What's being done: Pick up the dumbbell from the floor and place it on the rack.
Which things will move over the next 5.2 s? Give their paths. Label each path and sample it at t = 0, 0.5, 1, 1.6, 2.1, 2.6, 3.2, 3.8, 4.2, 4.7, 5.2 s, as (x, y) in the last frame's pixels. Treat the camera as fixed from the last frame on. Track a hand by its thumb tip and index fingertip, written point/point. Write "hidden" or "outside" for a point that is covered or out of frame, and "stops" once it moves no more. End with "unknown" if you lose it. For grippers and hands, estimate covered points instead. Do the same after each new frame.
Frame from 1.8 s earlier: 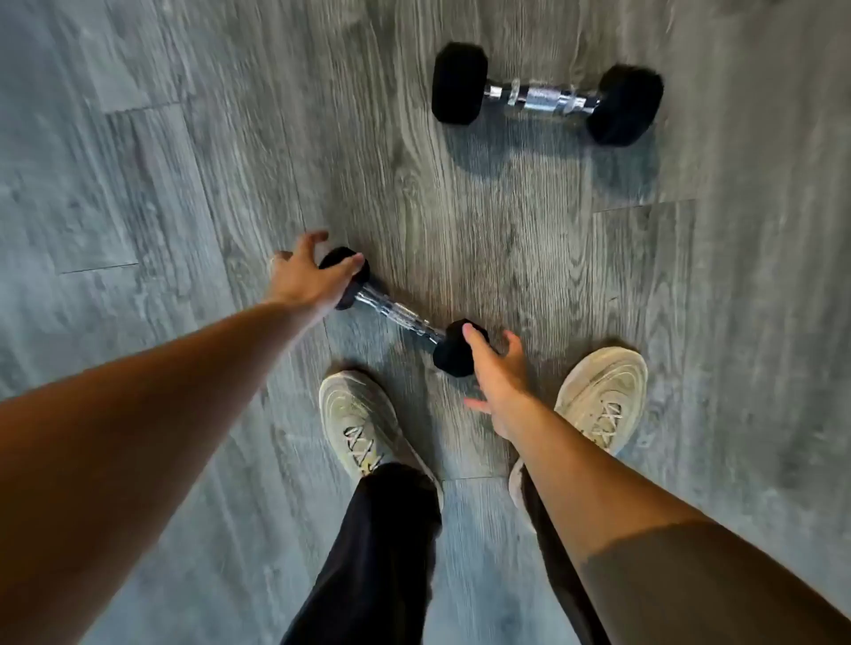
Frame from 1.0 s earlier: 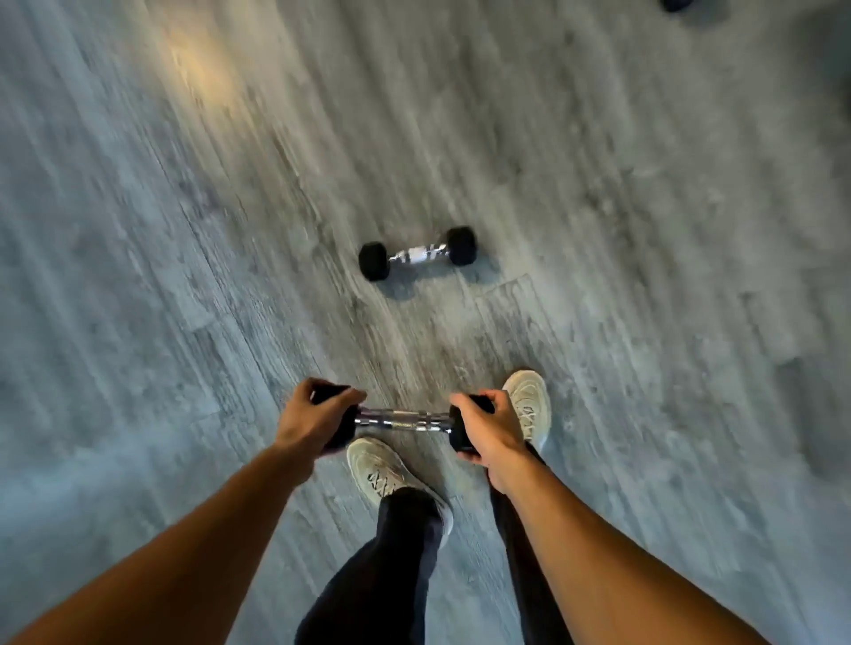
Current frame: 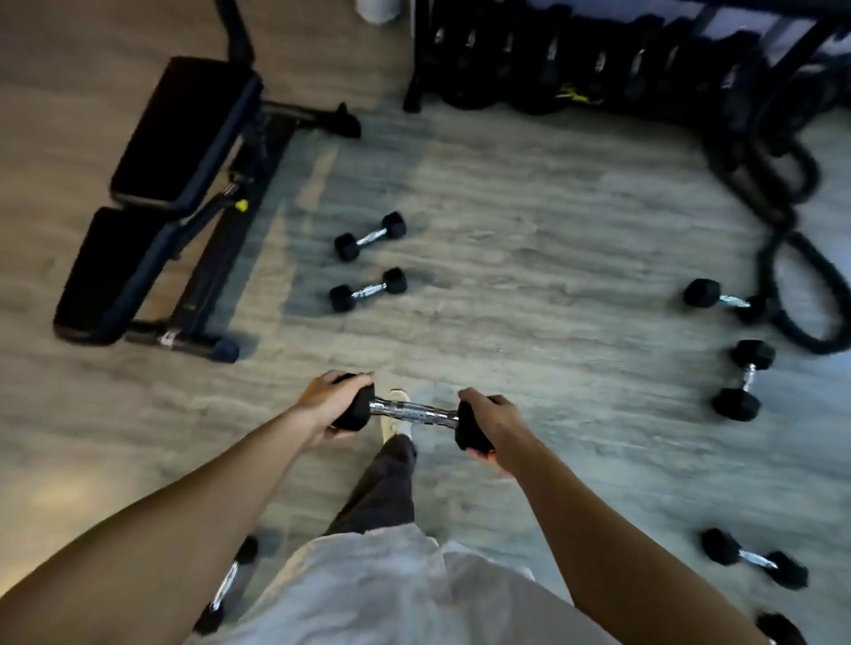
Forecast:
small black hex dumbbell: (414, 414) (520, 190) (587, 37) outside outside outside outside outside outside outside hidden
left hand: (377, 373)/(368, 383) (503, 143)/(490, 160) outside/(556, 14) outside outside outside outside outside outside outside (569, 106)/(569, 118)
right hand: (456, 394)/(460, 412) (564, 181)/(563, 202) (628, 14)/(624, 41) outside outside outside outside outside outside outside (540, 89)/(542, 86)

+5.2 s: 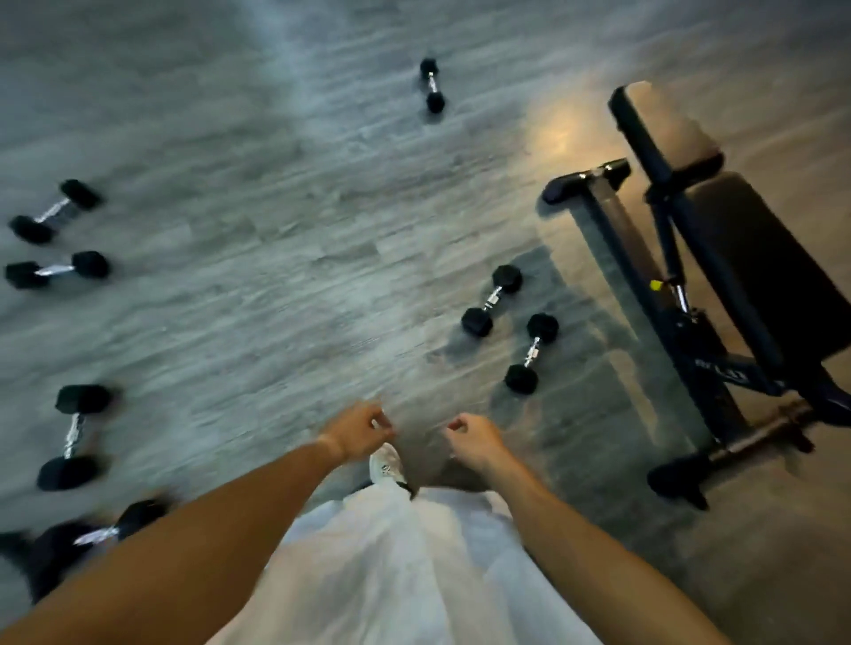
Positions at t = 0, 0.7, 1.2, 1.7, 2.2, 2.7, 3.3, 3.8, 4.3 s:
small black hex dumbbell: (432, 85) (432, 85) (432, 85) (432, 85) (432, 85) (432, 85) (437, 90) (435, 86) outside
left hand: (392, 434)/(385, 434) (270, 164)/(269, 170) outside outside outside outside (442, 74)/(442, 69) (439, 70)/(438, 63) outside
right hand: (444, 438)/(444, 446) (338, 155)/(341, 166) (334, 12)/(337, 24) outside outside outside (444, 93)/(446, 108) (446, 87)/(449, 97) outside

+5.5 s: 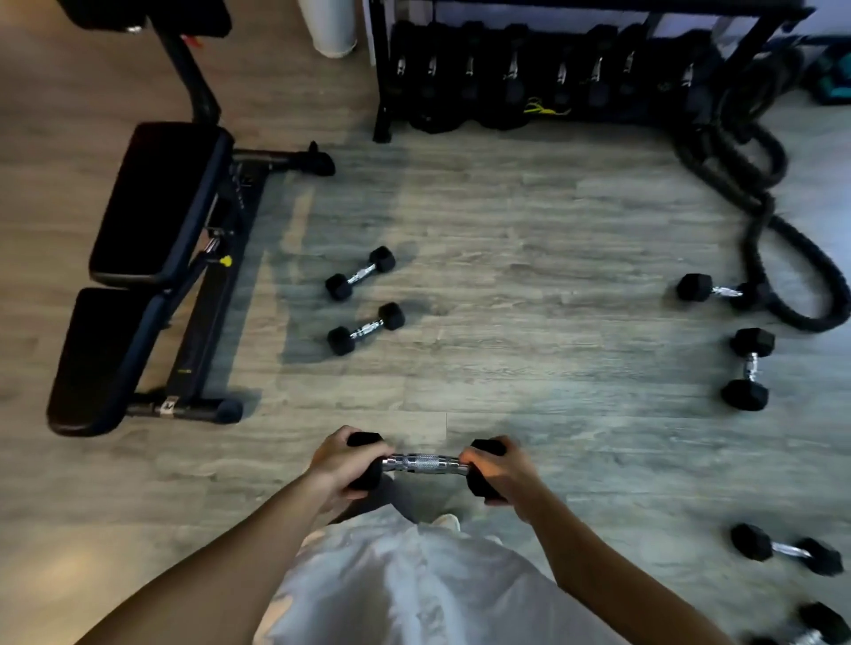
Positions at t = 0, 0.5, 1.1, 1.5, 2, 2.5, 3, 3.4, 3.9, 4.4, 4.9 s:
small black hex dumbbell: (425, 464) (495, 254) (554, 80) (540, 2) outside outside outside outside outside outside hidden
left hand: (398, 445)/(380, 440) (472, 241)/(456, 246) (533, 73)/(516, 88) (521, 7)/(506, 22) outside outside outside outside outside outside (492, 40)/(491, 51)
right hand: (460, 455)/(471, 457) (522, 259)/(534, 267) (573, 91)/(579, 102) (559, 10)/(560, 23) outside outside outside outside outside outside (461, 8)/(459, 10)

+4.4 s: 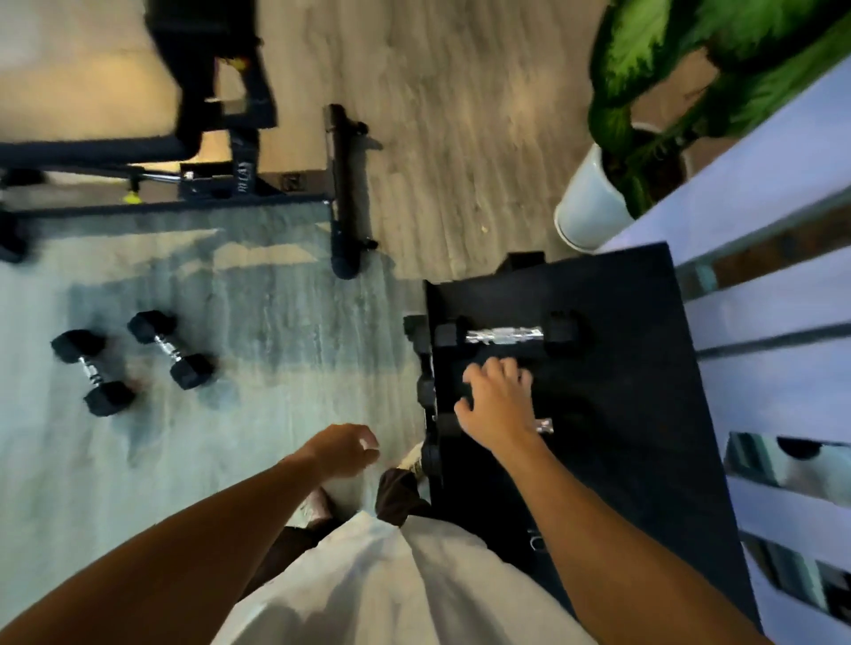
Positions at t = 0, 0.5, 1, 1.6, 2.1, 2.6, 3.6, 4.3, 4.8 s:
left hand: (375, 455)/(374, 449) (93, 583)/(107, 574) outside outside outside outside outside outside outside
right hand: (463, 402)/(470, 382) (202, 499)/(212, 491) outside outside outside outside outside outside outside

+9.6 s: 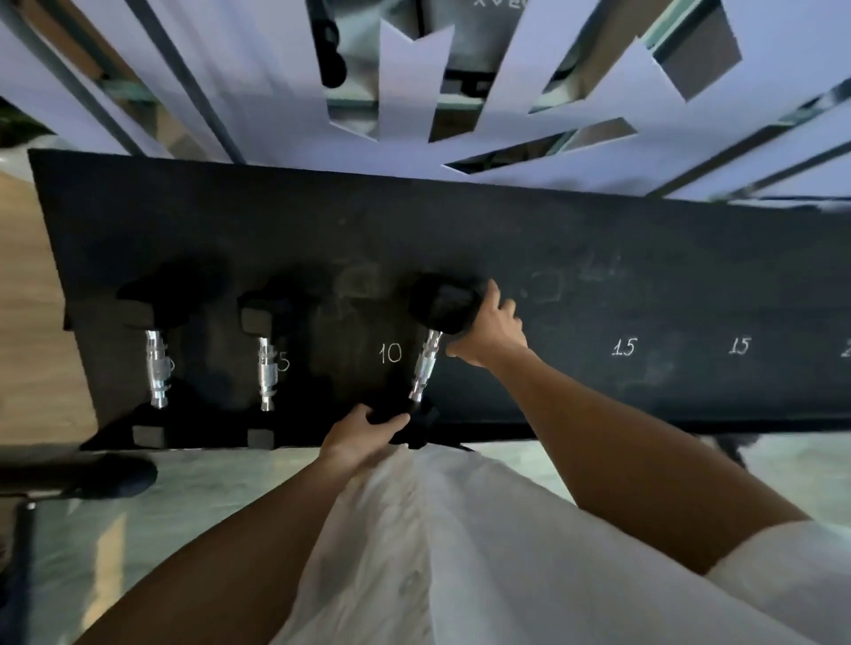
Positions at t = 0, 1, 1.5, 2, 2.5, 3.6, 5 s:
medium black hex dumbbell: (427, 363) (513, 540) hidden hidden hidden hidden hidden
left hand: (408, 413)/(379, 417) outside outside outside outside outside outside
right hand: (451, 353)/(493, 283) outside outside outside outside outside outside

